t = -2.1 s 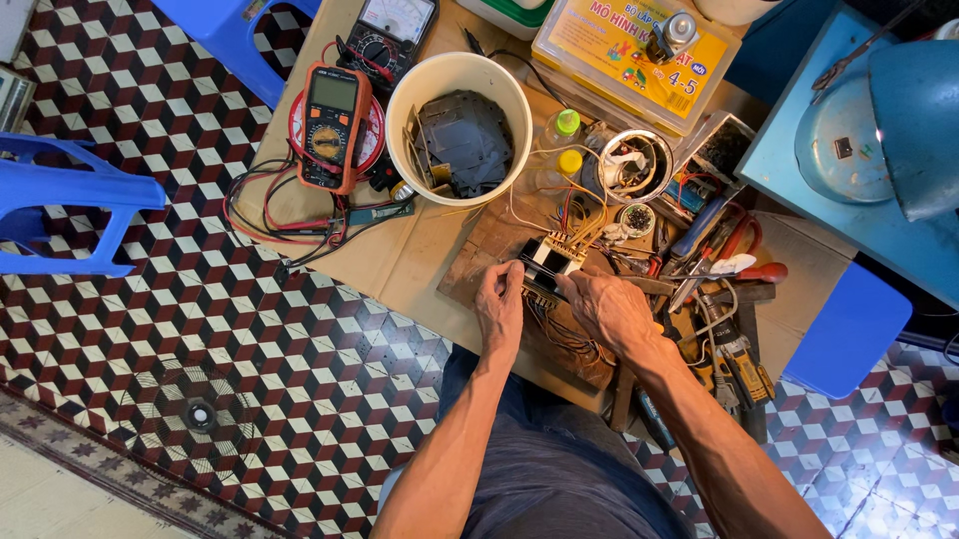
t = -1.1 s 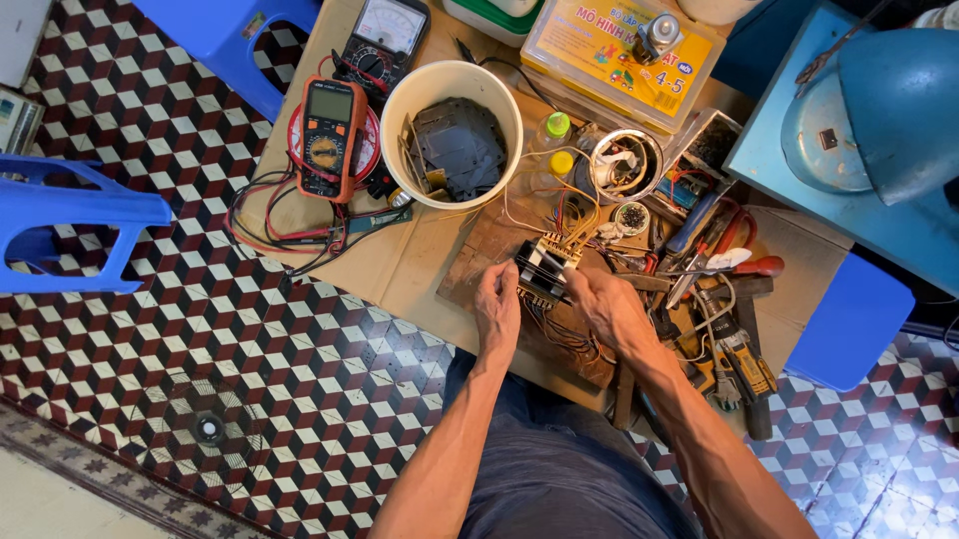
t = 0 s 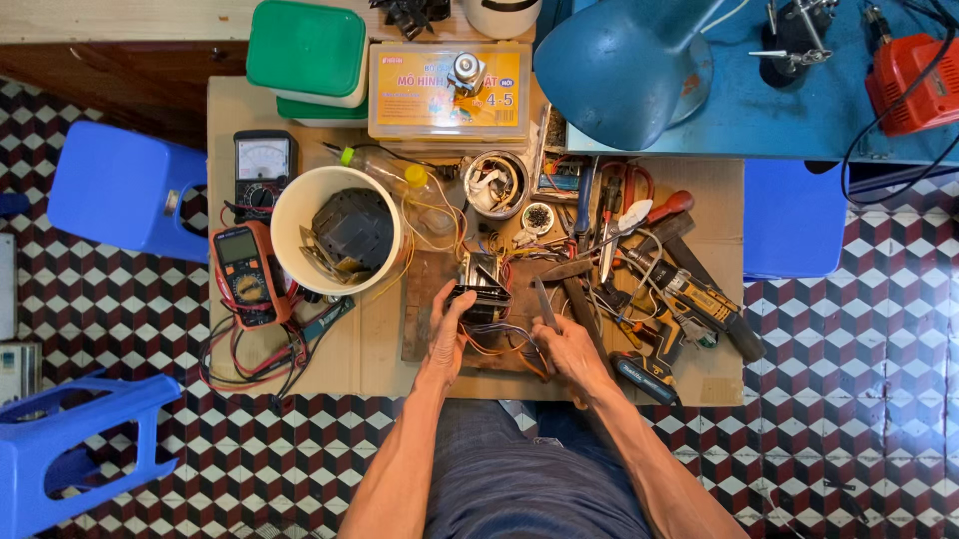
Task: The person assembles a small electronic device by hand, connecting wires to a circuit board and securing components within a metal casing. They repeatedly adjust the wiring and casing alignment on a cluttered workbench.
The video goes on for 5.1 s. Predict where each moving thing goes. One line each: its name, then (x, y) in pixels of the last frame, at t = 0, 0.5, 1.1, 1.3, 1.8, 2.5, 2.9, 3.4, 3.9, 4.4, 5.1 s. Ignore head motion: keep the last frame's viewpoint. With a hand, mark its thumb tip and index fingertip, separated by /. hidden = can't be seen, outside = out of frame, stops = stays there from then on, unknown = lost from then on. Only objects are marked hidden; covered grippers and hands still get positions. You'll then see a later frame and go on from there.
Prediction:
small transformer with coloured wires: (482, 284) (478, 295) (470, 288) (467, 290) (464, 294) (463, 298) (465, 303) (469, 301) (462, 299) (470, 295) (463, 305)
orange-handled utility knife: (548, 311) (540, 309) (541, 323) (541, 327) (542, 339) stops
thin E-shaped steel plate: hidden hidden hidden hidden hidden hidden hidden hidden (505, 311) (325, 243) hidden
left hand: (469, 295)/(455, 278) (456, 309)/(447, 283) (493, 323)/(441, 270) (475, 318)/(442, 272) (473, 323)/(445, 277) (458, 305)/(441, 285) (461, 348)/(456, 312) (459, 355)/(459, 313) (458, 345)/(454, 307) (476, 341)/(452, 289) (472, 340)/(433, 268)
right hand: (537, 329)/(533, 328) (543, 315)/(557, 296) (489, 304)/(496, 301) (489, 302)/(490, 305) (486, 321)/(484, 308) (483, 373)/(490, 368) (477, 332)/(487, 319) (478, 328)/(480, 318) (526, 332)/(533, 328) (349, 267)/(365, 272) (474, 331)/(478, 323)

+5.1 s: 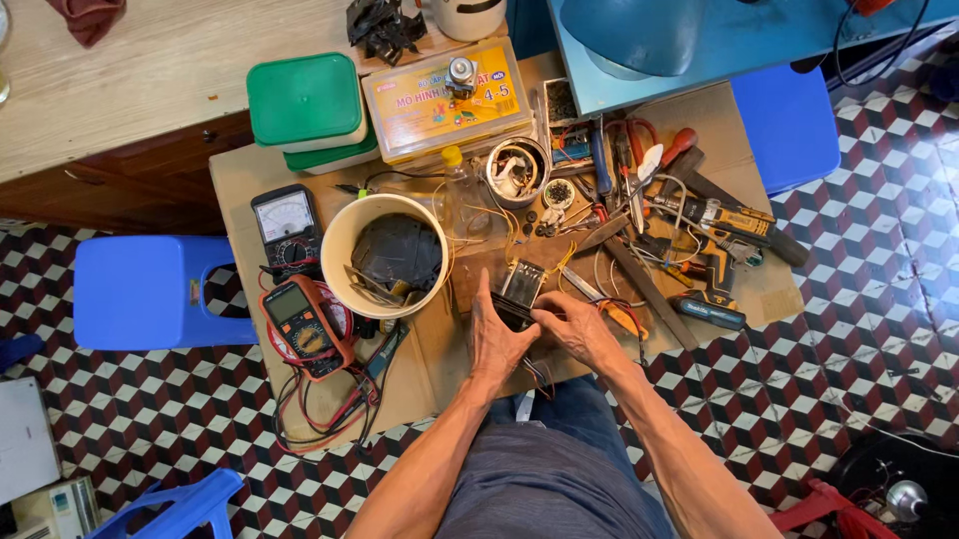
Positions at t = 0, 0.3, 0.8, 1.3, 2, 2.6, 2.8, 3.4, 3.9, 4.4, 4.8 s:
thin E-shaped steel plate: hidden hidden hidden hidden (528, 310) (513, 280) (427, 261) hidden hidden hidden hidden
left hand: (538, 324)/(479, 266) (540, 320)/(485, 270) (547, 322)/(482, 268) (525, 307)/(495, 281) (519, 305)/(512, 288) (520, 303)/(510, 295) (511, 302)/(500, 283) (511, 297)/(506, 293) (509, 297)/(502, 295) (505, 296)/(498, 288) (499, 321)/(502, 307)
right hand: (537, 314)/(537, 306) (543, 307)/(539, 301) (559, 312)/(550, 297) (548, 313)/(549, 299) (553, 320)/(550, 305) (528, 282)/(530, 274) (442, 236)/(442, 234) (557, 314)/(555, 306) (541, 327)/(543, 310) (536, 320)/(536, 300) (548, 319)/(551, 296)

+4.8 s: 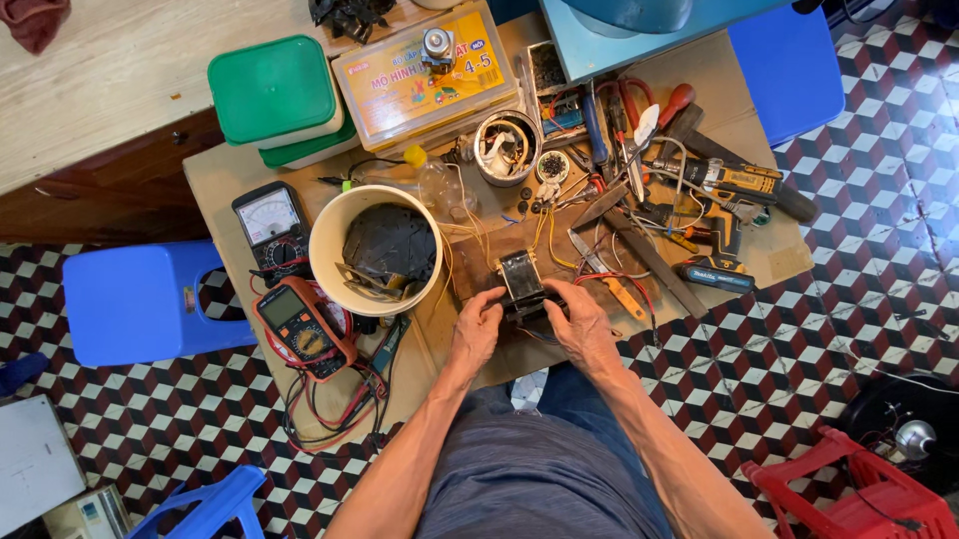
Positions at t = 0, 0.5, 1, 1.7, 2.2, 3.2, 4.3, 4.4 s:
small transformer with coloured wires: (521, 283) (525, 282) (524, 280) (529, 281) (544, 287) (548, 281) (543, 265) (544, 269)
thin E-shaped steel plate: hidden hidden hidden (514, 303) (486, 317) (389, 250) hidden hidden
left hand: (499, 309)/(501, 294) (520, 299)/(513, 300) (514, 299)/(508, 293) (500, 309)/(507, 298) (451, 324)/(450, 309) (339, 248)/(350, 247) (528, 272)/(524, 276) (528, 277)/(524, 273)
right hand: (549, 304)/(550, 280) (550, 304)/(553, 284) (548, 318)/(540, 293) (569, 314)/(554, 294) (588, 305)/(572, 288) (590, 294)/(581, 284) (578, 291)/(573, 281) (581, 294)/(575, 283)

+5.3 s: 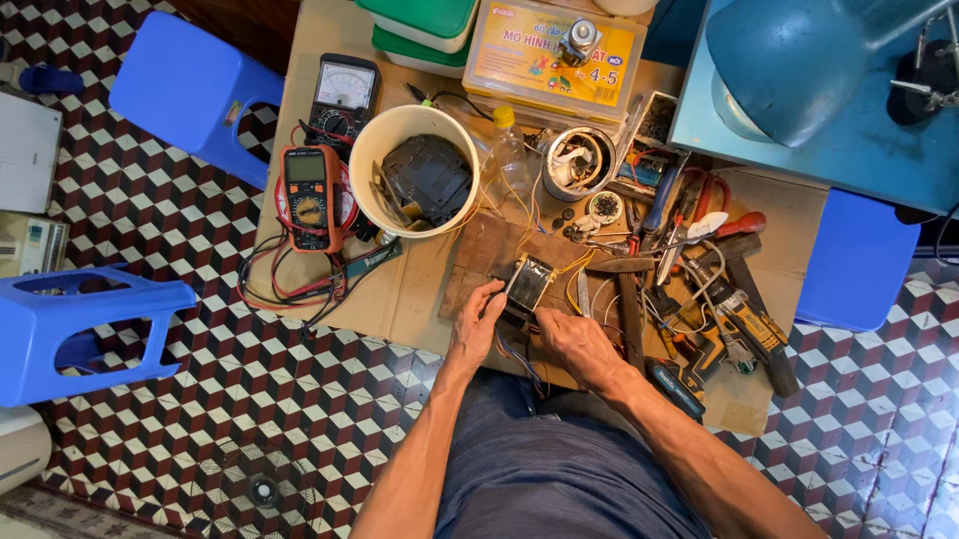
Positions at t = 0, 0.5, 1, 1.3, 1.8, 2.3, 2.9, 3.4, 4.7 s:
small transformer with coloured wires: (526, 287) (526, 288) (526, 292) (529, 294) (503, 286) (498, 286) (504, 290) (499, 285) (495, 283)
thin E-shaped steel plate: hidden hidden hidden hidden (550, 279) (421, 181) hidden hidden hidden
left hand: (502, 297)/(502, 284) (521, 327)/(500, 282) (536, 332)/(506, 290) (534, 331)/(508, 292) (514, 321)/(486, 284) (489, 311)/(463, 276) (494, 316)/(477, 295) (469, 298)/(475, 290) (460, 293)/(467, 286)
right hand: (548, 332)/(545, 322) (544, 336)/(548, 320) (546, 334)/(555, 322) (553, 325)/(549, 314) (573, 301)/(570, 297) (519, 281)/(523, 274) (520, 306)/(526, 312) (517, 308)/(518, 303) (510, 317)/(512, 305)

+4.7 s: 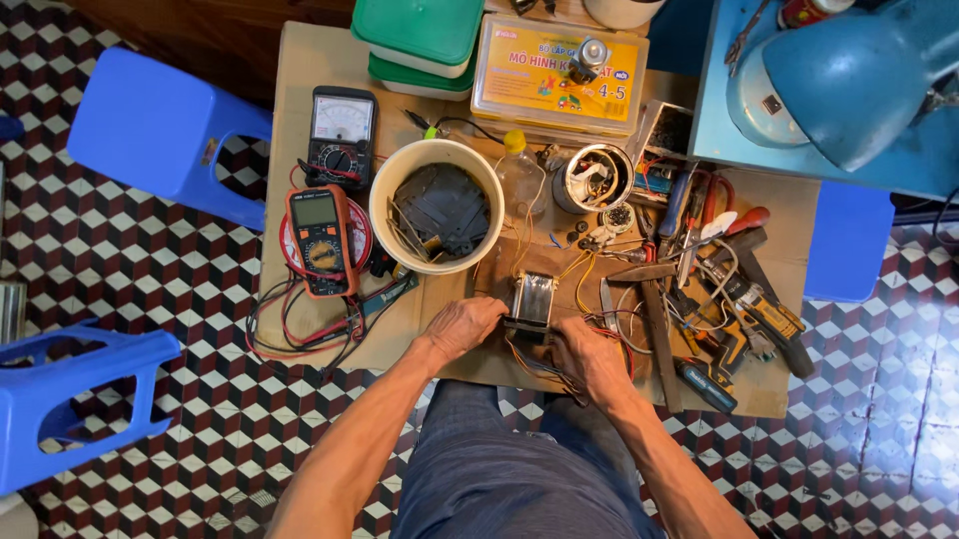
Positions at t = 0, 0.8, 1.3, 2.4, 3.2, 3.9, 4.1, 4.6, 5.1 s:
small transformer with coloured wires: (530, 305) (562, 313) (566, 308) (557, 307) (559, 313) (550, 309) (556, 309) stops
orange-handled utility knife: (611, 317) (611, 317) (611, 317) (611, 317) (611, 317) (611, 317) (625, 335) (739, 427) (600, 367)
thin E-shaped steel plate: (517, 323) (431, 218) hidden hidden hidden hidden hidden hidden hidden
left hand: (494, 318)/(500, 310) (417, 235)/(413, 235) (539, 316)/(526, 292) (530, 322)/(517, 314) (526, 334)/(520, 315) (525, 324)/(519, 311) (531, 326)/(522, 314) (539, 322)/(532, 309) (533, 326)/(532, 313)
right hand: (553, 340)/(554, 327) (582, 346)/(584, 332) (588, 340)/(588, 332) (582, 338)/(578, 339) (576, 343)/(575, 339) (642, 367)/(633, 372) (616, 365)/(633, 358) (734, 444)/(723, 428) (613, 379)/(594, 349)

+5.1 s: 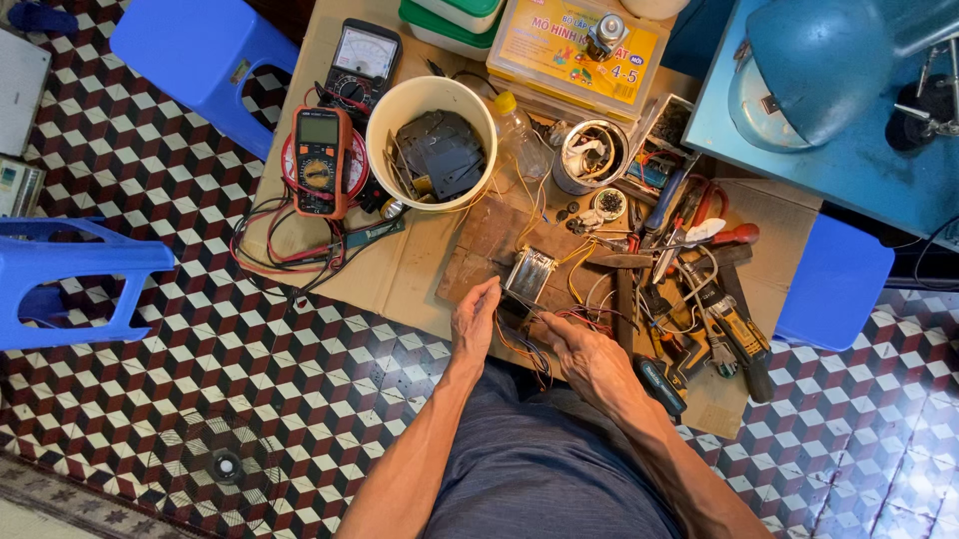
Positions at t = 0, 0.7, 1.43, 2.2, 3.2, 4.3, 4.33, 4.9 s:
orange-handled utility knife: (536, 313) (527, 301) (526, 293) (537, 299) (541, 306) (571, 325) (572, 325) (612, 317)
left hand: (494, 288)/(498, 281) (492, 291)/(496, 284) (493, 289)/(496, 281) (497, 293)/(500, 286) (501, 297)/(507, 289) (507, 298)/(501, 292) stops
right hand: (554, 340)/(543, 310) (552, 337)/(544, 322) (539, 331)/(540, 319) (578, 348)/(558, 315) (585, 346)/(571, 325) (576, 339)/(553, 303) (577, 340)/(555, 303) (585, 335)/(568, 309)

